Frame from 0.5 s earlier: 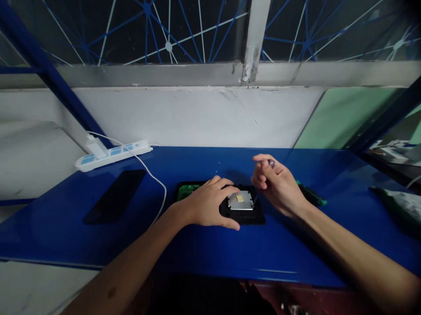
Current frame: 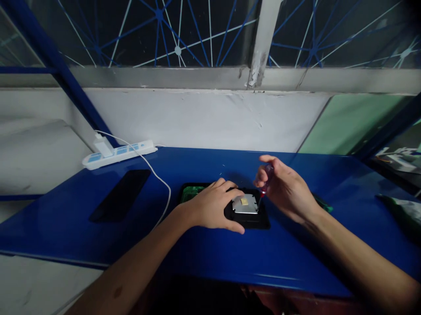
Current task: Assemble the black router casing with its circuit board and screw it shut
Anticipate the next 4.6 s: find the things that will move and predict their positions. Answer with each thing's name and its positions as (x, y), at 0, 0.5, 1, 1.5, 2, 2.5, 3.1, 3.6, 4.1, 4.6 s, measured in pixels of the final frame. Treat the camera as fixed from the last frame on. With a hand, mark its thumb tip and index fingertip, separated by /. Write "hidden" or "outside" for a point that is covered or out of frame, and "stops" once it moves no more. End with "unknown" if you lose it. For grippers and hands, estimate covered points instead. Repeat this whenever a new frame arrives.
right hand: (272, 159)/(261, 161) (265, 175)/(268, 174) (272, 170)/(267, 171) (278, 172)/(269, 173) (278, 163)/(264, 170) (281, 159)/(266, 168) (275, 159)/(263, 164) (276, 163)/(264, 169) (267, 172)/(265, 170) (263, 174)/(263, 173)

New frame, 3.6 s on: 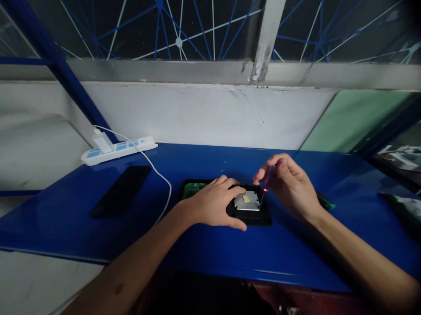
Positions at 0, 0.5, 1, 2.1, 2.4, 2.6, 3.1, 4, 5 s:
purple-handled screwdriver: (266, 184) (267, 186) (267, 185) (267, 186) (269, 181) (275, 174) (262, 169) (256, 177) (243, 185)
left hand: (248, 234)/(249, 194) (247, 233)/(248, 195) (247, 233)/(248, 195) (247, 234)/(248, 195) (247, 234)/(247, 194) (247, 236)/(248, 192) (247, 202)/(240, 185) (250, 234)/(238, 194) (251, 236)/(241, 195)
right hand: (282, 160)/(269, 166) (273, 169)/(269, 167) (268, 171)/(268, 170) (266, 171)/(268, 168) (279, 165)/(271, 158) (291, 158)/(285, 150) (277, 159)/(278, 156) (261, 163)/(264, 158) (249, 174)/(247, 166)

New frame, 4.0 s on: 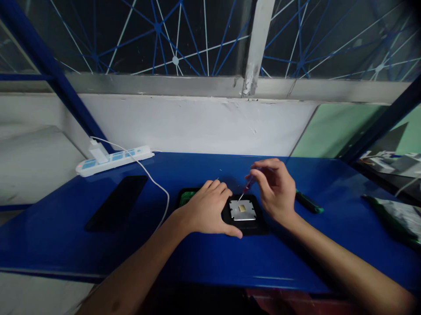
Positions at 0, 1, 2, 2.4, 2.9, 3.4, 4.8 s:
purple-handled screwdriver: (249, 185) (238, 192) (236, 193) (239, 192) (239, 194) (238, 194) (241, 192)
left hand: (246, 241)/(234, 201) (248, 243)/(237, 202) (247, 246)/(239, 201) (249, 245)/(241, 199) (250, 245)/(239, 203) (251, 244)/(241, 203) (251, 244)/(242, 197)
right hand: (254, 171)/(256, 167) (243, 182)/(241, 174) (241, 182)/(238, 178) (248, 177)/(240, 172) (244, 182)/(241, 177) (243, 183)/(240, 180) (252, 178)/(243, 179)

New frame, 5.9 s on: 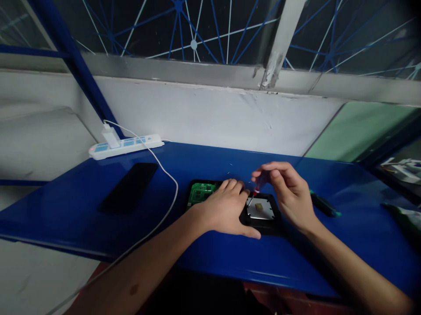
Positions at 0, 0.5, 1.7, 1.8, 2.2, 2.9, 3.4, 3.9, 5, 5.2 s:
purple-handled screwdriver: (259, 186) (259, 187) (258, 187) (260, 188) (260, 186) (269, 181) (271, 171) (270, 169) (274, 174) (275, 175)
left hand: (262, 240)/(250, 197) (262, 240)/(250, 198) (262, 240)/(250, 198) (262, 240)/(250, 198) (263, 240)/(250, 197) (263, 236)/(251, 193) (245, 183)/(245, 183) (257, 201)/(251, 186) (254, 193)/(247, 187) (257, 213)/(250, 194)
right hand: (271, 171)/(262, 168) (262, 179)/(268, 175) (261, 183)/(265, 169) (258, 185)/(265, 173) (274, 172)/(265, 164) (284, 166)/(281, 159) (286, 157)/(285, 154) (286, 157)/(283, 154) (263, 177)/(261, 172) (263, 202)/(260, 188)

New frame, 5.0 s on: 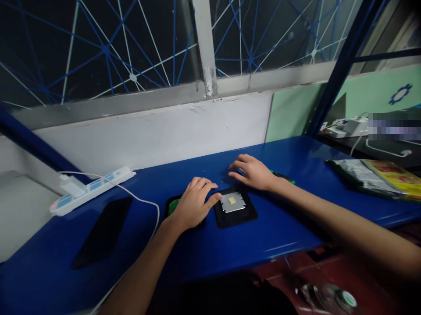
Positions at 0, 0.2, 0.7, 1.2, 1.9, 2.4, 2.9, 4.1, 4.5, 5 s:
notched metal plate with yellow pad: (232, 202) (232, 202) (232, 203) (230, 199) (226, 192) (223, 188) (223, 188) (222, 195) (225, 193) (224, 192)
left hand: (222, 194)/(219, 189) (230, 209)/(223, 194) (233, 234)/(227, 192) (232, 218)/(223, 184) (226, 202)/(222, 183) (222, 198)/(217, 180) (223, 199)/(217, 179) (231, 206)/(223, 188) (232, 205)/(225, 183) (231, 204)/(224, 181)
right hand: (230, 175)/(229, 171) (232, 199)/(230, 186) (237, 217)/(230, 197) (234, 213)/(227, 193) (231, 206)/(224, 182) (231, 199)/(224, 176) (231, 198)/(226, 178) (227, 212)/(221, 184) (227, 214)/(218, 181) (226, 204)/(222, 185)

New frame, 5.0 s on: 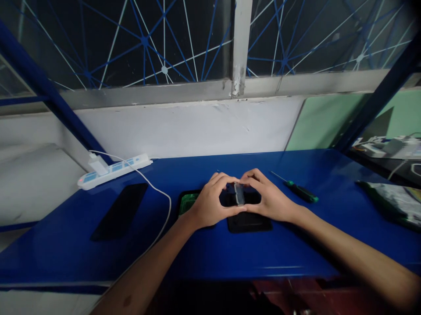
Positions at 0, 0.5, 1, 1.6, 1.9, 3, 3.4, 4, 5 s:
notched metal plate with yellow pad: (239, 194) (238, 189) (237, 186) (238, 187) (238, 188) (239, 188) (239, 188) (239, 197) (237, 192)
left hand: (247, 208)/(242, 184) (238, 200)/(235, 180) (232, 197)/(231, 179) (233, 197)/(231, 179) (232, 197)/(231, 179) (235, 199)/(232, 181) (234, 199)/(231, 179) (242, 203)/(239, 185) (244, 206)/(237, 184)
right hand: (240, 208)/(238, 187) (242, 200)/(240, 179) (242, 198)/(239, 176) (244, 198)/(242, 176) (244, 199)/(242, 177) (246, 200)/(242, 177) (245, 201)/(244, 179) (244, 212)/(242, 185) (245, 205)/(242, 184)

